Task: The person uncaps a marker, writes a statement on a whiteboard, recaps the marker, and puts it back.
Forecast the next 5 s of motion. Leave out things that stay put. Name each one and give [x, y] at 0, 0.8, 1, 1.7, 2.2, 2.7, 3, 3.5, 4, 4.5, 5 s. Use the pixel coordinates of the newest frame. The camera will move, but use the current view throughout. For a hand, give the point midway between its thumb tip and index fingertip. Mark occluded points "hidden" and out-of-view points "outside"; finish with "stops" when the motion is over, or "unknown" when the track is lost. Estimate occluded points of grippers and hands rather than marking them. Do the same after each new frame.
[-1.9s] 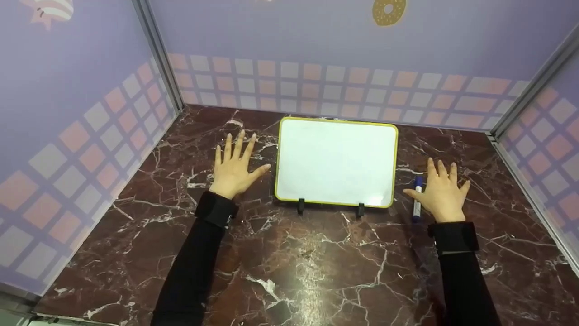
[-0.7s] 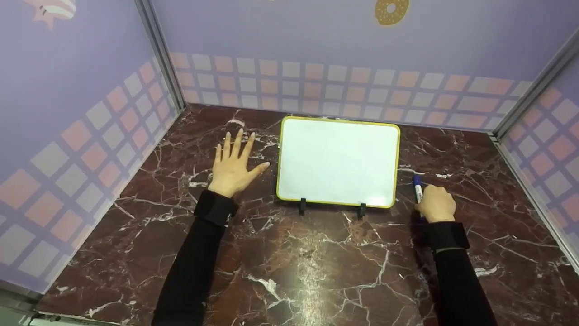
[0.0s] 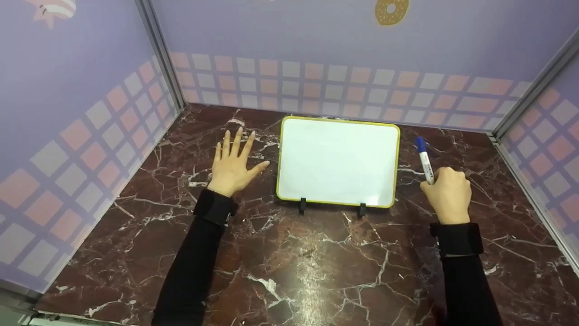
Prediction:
white marker with blue end: [427, 169] [352, 190] [345, 196] [345, 191] [356, 180] [360, 177] [360, 178] [359, 179] [359, 180] [355, 184] [340, 195]
blue marker cap: [421, 145] [327, 182] [320, 190] [318, 190] [305, 177] [254, 158] [243, 177] hidden hidden hidden [237, 189]
right hand: [426, 181] [362, 193] [357, 197] [353, 188] [368, 178] [372, 177] [371, 177] [370, 179] [371, 179] [366, 181] [351, 190]

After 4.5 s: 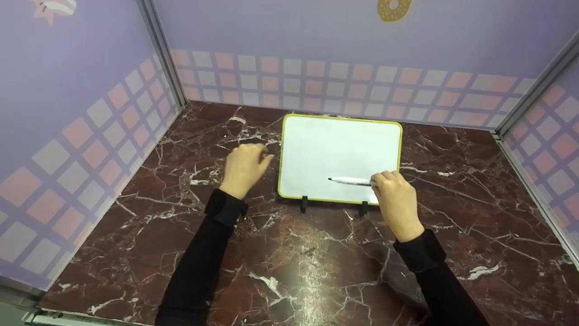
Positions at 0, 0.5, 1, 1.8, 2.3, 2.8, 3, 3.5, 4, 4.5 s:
white marker with blue end: [357, 182] [342, 193] [340, 199] [343, 189] [346, 191] [345, 164] [337, 158] [319, 160] [317, 161] [316, 168]
left hand: [266, 152] [323, 188] [328, 198] [332, 189] [335, 190] [278, 141] [274, 147] [278, 160] stops
right hand: [368, 179] [353, 188] [345, 194] [341, 187] [338, 189] [334, 156] [323, 149] [307, 153] [304, 154] [303, 163]

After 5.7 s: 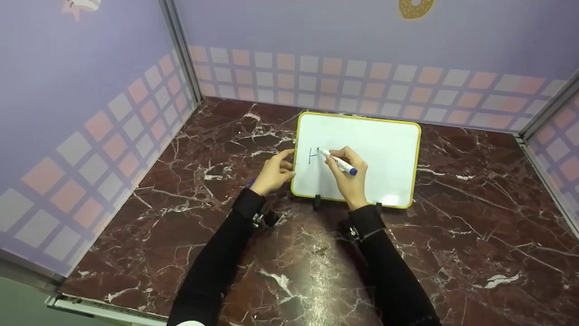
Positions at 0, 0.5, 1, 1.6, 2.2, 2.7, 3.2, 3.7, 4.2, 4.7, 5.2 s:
white marker with blue end: [338, 161] [337, 167] [348, 164] [344, 166] [353, 160] [353, 164] [362, 160] [359, 159] [363, 163] [367, 161] [368, 163]
right hand: [326, 153] [327, 161] [336, 157] [334, 161] [342, 152] [342, 157] [351, 154] [348, 152] [353, 158] [356, 153] [360, 157]

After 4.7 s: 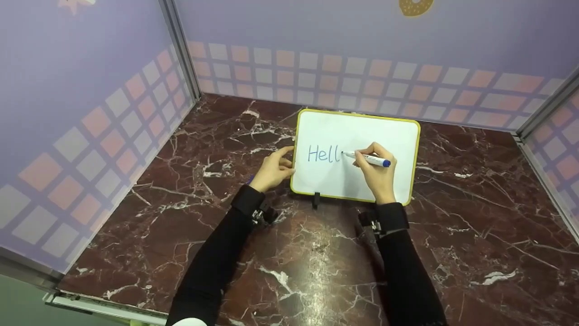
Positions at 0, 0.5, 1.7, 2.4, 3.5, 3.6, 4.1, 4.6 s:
white marker with blue end: [367, 158] [368, 161] [385, 160] [391, 159] [399, 161] [400, 161] [399, 160] [408, 161]
right hand: [356, 151] [360, 155] [376, 153] [380, 151] [392, 153] [393, 153] [391, 153] [401, 153]

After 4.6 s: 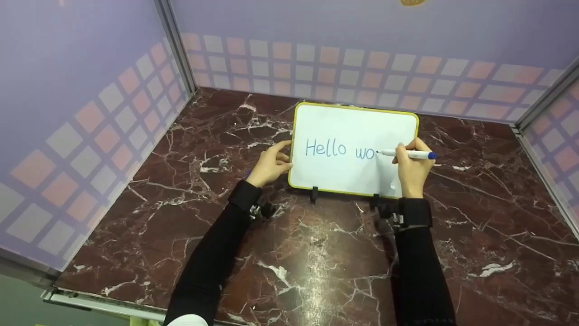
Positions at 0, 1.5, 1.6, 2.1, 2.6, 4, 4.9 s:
white marker with blue end: [406, 154] [414, 153] [414, 152] [414, 157] [424, 157] [424, 157] [431, 156]
right hand: [399, 147] [404, 143] [404, 143] [407, 152] [416, 151] [416, 150] [421, 145]

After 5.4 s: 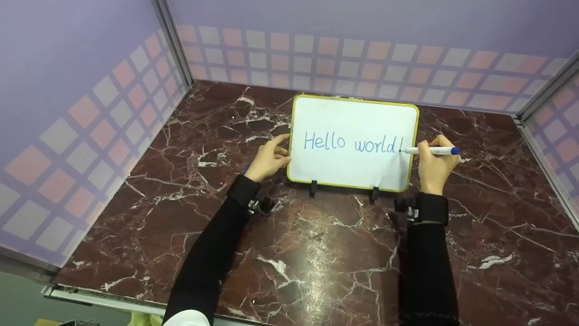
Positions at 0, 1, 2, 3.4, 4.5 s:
white marker with blue end: [431, 150] [447, 147] [452, 145] [377, 144] [366, 150]
left hand: [287, 144] [287, 144] [246, 161] [320, 144] [330, 149]
right hand: [423, 146] [438, 138] [444, 132] [365, 136] [351, 144]

